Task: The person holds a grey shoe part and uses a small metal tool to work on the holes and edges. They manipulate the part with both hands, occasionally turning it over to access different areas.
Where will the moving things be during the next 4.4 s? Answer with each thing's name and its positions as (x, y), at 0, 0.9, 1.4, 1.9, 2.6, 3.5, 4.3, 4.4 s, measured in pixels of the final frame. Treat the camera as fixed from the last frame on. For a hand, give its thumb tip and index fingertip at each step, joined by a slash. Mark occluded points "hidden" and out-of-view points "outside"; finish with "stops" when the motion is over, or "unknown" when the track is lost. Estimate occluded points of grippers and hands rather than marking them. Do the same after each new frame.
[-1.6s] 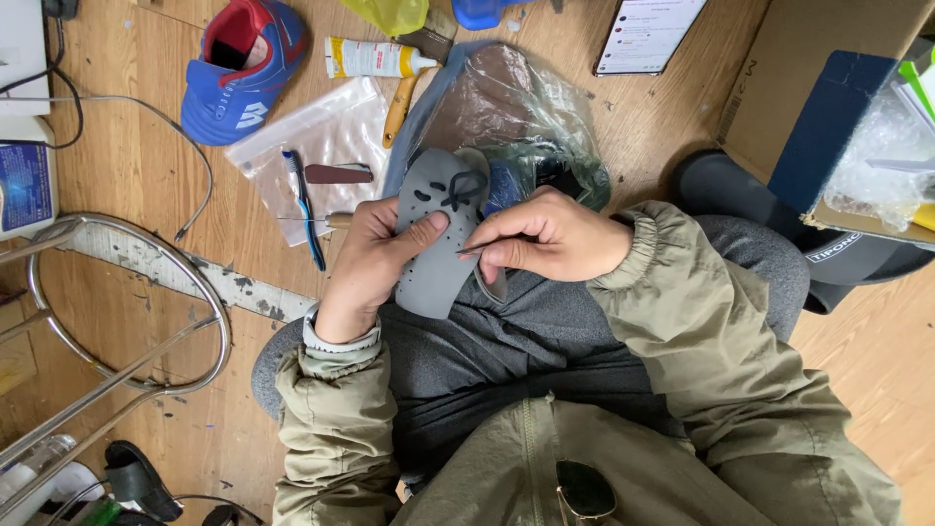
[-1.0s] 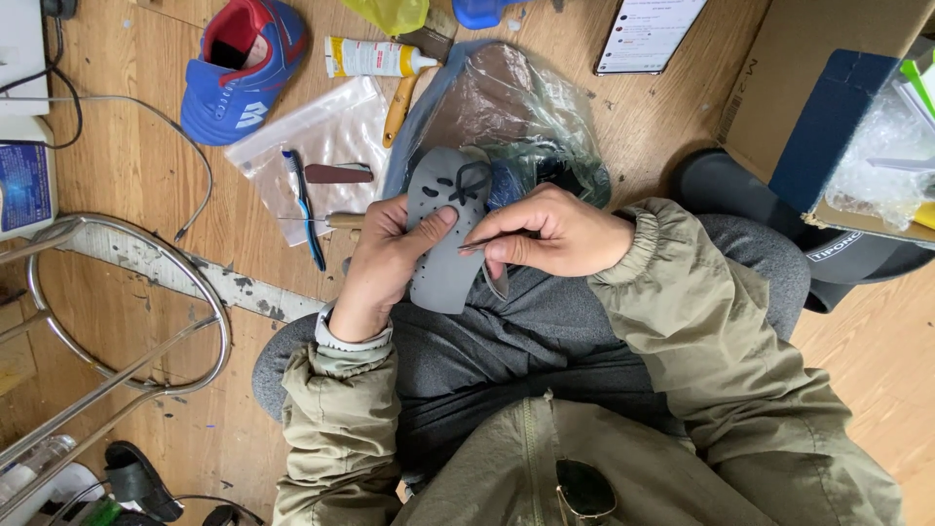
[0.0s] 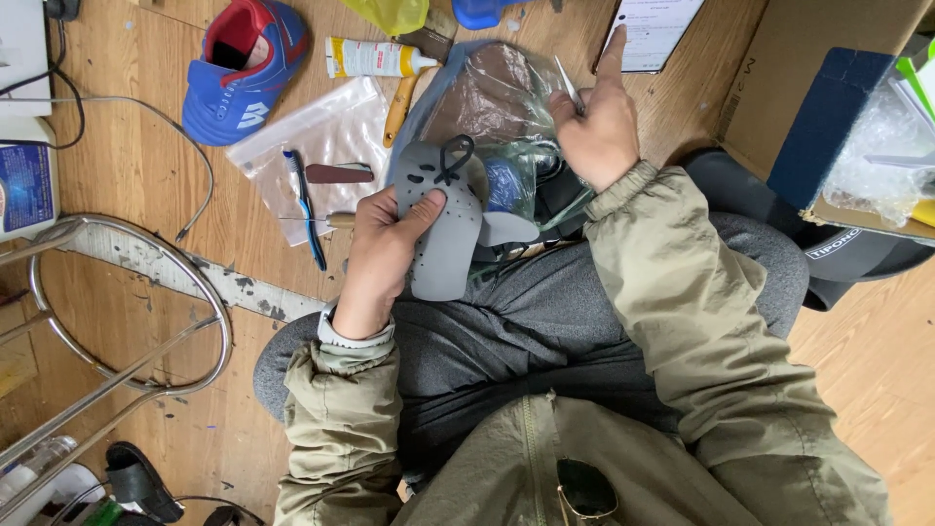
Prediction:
small metal tool: (568, 85) (542, 104) (505, 146) (502, 147) (506, 135) (694, 72) (671, 73) (668, 79)
right hand: (566, 95)/(630, 30) (551, 117)/(590, 45) (515, 150)/(538, 80) (512, 157)/(533, 86) (512, 149)/(515, 126) (661, 69)/(672, 38) (641, 71)/(646, 31) (638, 78)/(644, 42)

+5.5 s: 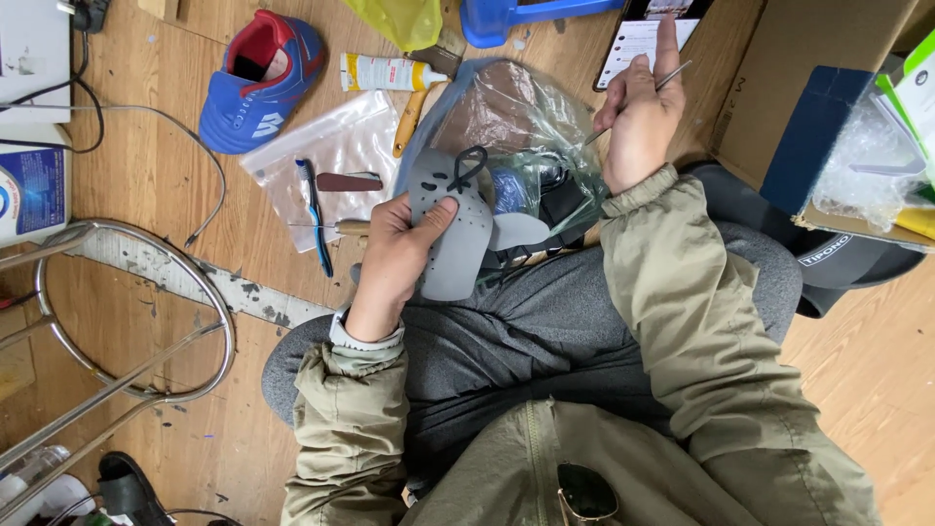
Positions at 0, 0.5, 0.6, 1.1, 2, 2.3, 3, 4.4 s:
small metal tool: (669, 77) (669, 84) (651, 84) (536, 126) (604, 74) (551, 103) (570, 87) (589, 75)
right hand: (644, 62)/(667, 16) (642, 57)/outside (613, 72)/(628, 24) (528, 139)/(530, 94) (581, 94)/(622, 12) (553, 119)/(572, 51) (566, 112)/(615, 67) (578, 102)/(621, 64)

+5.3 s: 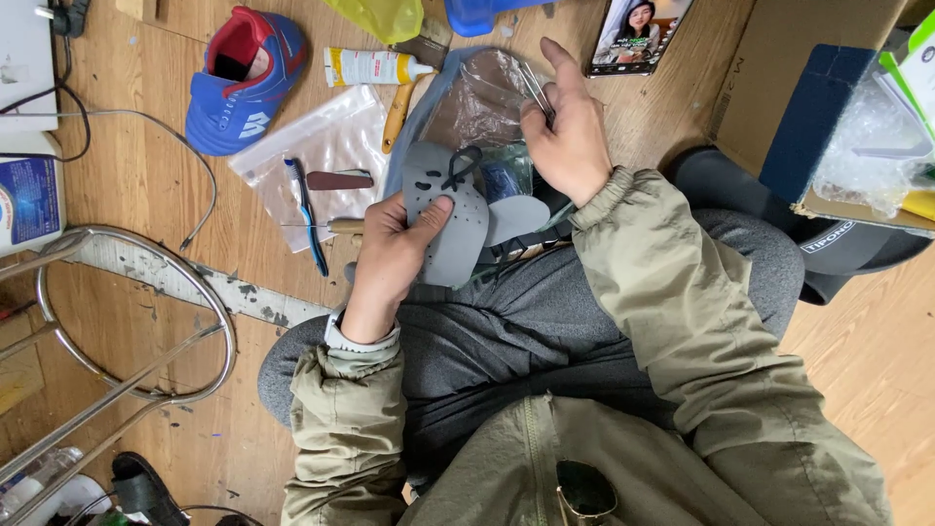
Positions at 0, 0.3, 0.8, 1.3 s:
right hand: (537, 108)/(548, 44) (542, 107)/(558, 52) (541, 112)/(553, 78) (537, 117)/(549, 87)

